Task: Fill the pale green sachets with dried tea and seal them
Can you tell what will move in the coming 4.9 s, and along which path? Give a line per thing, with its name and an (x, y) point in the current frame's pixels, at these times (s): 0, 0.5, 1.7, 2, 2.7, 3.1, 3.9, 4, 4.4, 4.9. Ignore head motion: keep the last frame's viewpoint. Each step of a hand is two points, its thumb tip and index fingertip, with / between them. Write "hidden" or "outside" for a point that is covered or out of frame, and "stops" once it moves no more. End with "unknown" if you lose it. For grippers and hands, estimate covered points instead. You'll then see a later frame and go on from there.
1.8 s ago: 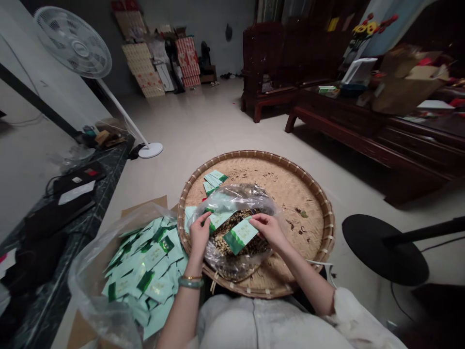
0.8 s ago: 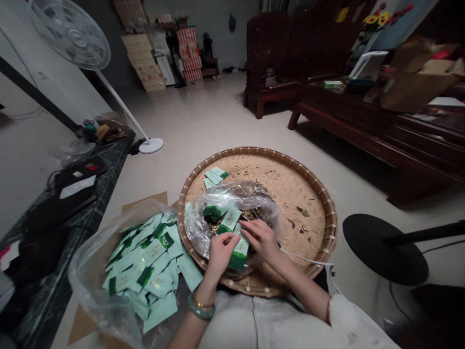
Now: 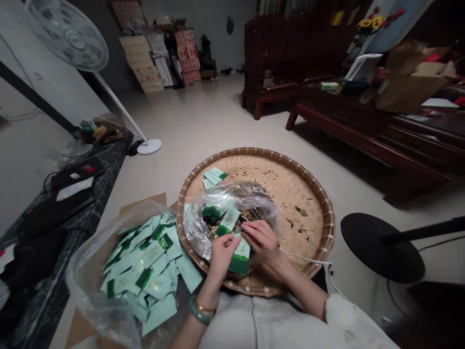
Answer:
pale green sachet: (240, 254) (241, 256) (241, 255) (241, 237) (247, 238) (242, 240) (235, 239) (231, 239) (221, 238) (217, 238)
left hand: (244, 238)/(242, 241) (244, 239)/(243, 243) (243, 241)/(244, 243) (234, 240)/(234, 239) (237, 237)/(240, 236) (229, 234)/(232, 227) (233, 246)/(235, 228) (232, 244)/(230, 228) (225, 242)/(220, 228) (221, 241)/(217, 228)
right hand: (246, 235)/(241, 227) (248, 237)/(241, 231) (248, 235)/(245, 233) (251, 233)/(251, 236) (252, 237)/(248, 237) (251, 233)/(242, 241) (251, 227)/(241, 226) (252, 226)/(244, 225) (240, 253)/(231, 230) (235, 254)/(227, 230)

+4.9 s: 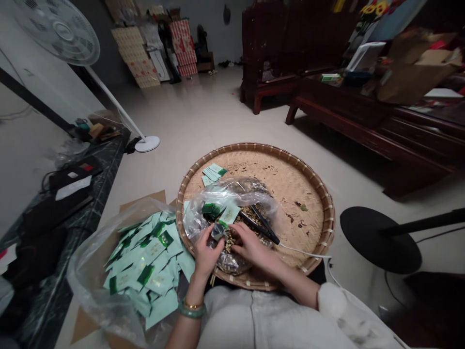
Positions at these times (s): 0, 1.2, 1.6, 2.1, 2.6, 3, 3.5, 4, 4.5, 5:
pale green sachet: (216, 235) (215, 236) (216, 236) (229, 233) stops
left hand: (221, 238)/(216, 224) (219, 237)/(215, 225) (219, 237)/(216, 224) (227, 239)/(229, 223) (230, 238)/(231, 222) stops
right hand: (234, 249)/(227, 226) (235, 247)/(229, 223) (237, 243)/(229, 237) (246, 227)/(243, 221) (239, 235)/(231, 222) (243, 236)/(229, 223) (240, 230)/(226, 223) (237, 232)/(227, 222) (238, 237)/(229, 227) (236, 232)/(230, 226)

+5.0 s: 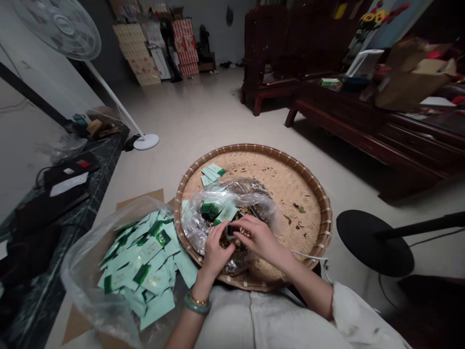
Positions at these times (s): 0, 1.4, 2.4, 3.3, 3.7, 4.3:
pale green sachet: (227, 236) (235, 240) (234, 246) (211, 224) (213, 225) (223, 232)
left hand: (230, 238)/(230, 222) (233, 239)/(233, 233) (229, 241)/(232, 238) (217, 232)/(214, 228) (218, 233)/(216, 228) (226, 236)/(226, 229)
right hand: (236, 232)/(229, 225) (235, 230)/(236, 230) (256, 237)/(249, 242) (227, 251)/(223, 242) (234, 238)/(230, 237) (231, 225)/(226, 225)

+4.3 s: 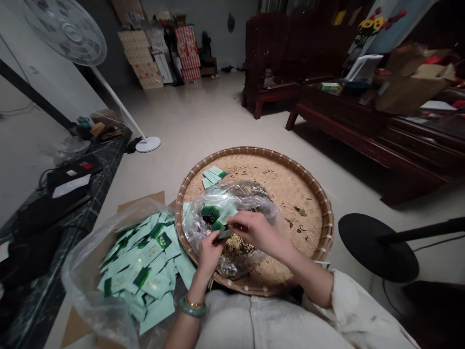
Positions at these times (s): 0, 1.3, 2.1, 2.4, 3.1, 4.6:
pale green sachet: (224, 235) (234, 245) (231, 244) (233, 248) (234, 246) (234, 244)
black corded heat sealer: (263, 230) (263, 230) (263, 230) (263, 230) (255, 225) (262, 229)
left hand: (226, 239)/(227, 232) (235, 238)/(234, 235) (227, 232)/(229, 236) (231, 234)/(232, 238) (243, 241)/(240, 237) (241, 249)/(239, 243)
right hand: (232, 228)/(227, 228) (234, 232)/(235, 231) (235, 231)/(236, 236) (234, 233)/(237, 230) (255, 228)/(253, 212) (254, 230)/(247, 224)

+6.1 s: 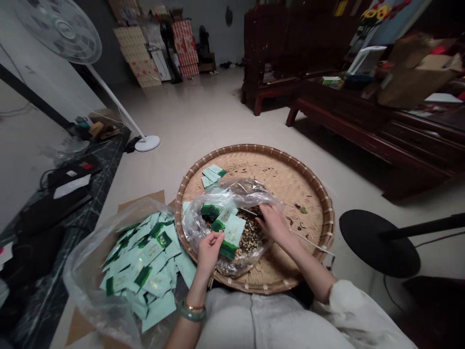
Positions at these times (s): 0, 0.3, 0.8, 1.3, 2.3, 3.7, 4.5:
pale green sachet: (232, 236) (240, 247) hidden hidden hidden hidden hidden
pale green sachet: (225, 215) (225, 215) (224, 217) (229, 225) (233, 242) (237, 237) (239, 239)
left hand: (225, 235)/(225, 238) (235, 240)/(235, 244) (174, 240)/(183, 223) (220, 229)/(220, 222) (228, 233)/(228, 233) (231, 237)/(233, 225) (233, 239)/(237, 228)
right hand: (258, 217)/(255, 205) (241, 221)/(243, 227) (232, 220)/(230, 207) (238, 219)/(234, 219) (242, 227)/(235, 216) (243, 228)/(239, 218) (242, 229)/(241, 219)

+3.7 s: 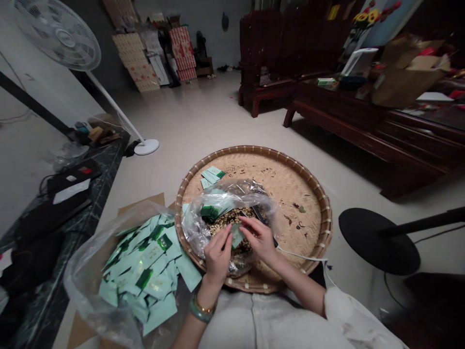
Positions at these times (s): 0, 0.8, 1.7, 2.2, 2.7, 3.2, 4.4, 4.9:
pale green sachet: (236, 237) (238, 239) (237, 247) (237, 243) (238, 244) (238, 243) (241, 242) (238, 233)
left hand: (231, 237)/(232, 225) (232, 239)/(236, 228) (232, 236)/(231, 229) (232, 238)/(232, 231) (232, 239)/(236, 231) (232, 240)/(237, 233) (238, 240)/(242, 242) (235, 241)/(236, 224)
right hand: (242, 228)/(238, 218) (241, 228)/(240, 219) (241, 233)/(236, 229) (238, 232)/(236, 226) (237, 231)/(236, 231) (238, 231)/(237, 233) (234, 252)/(233, 257) (243, 225)/(236, 233)

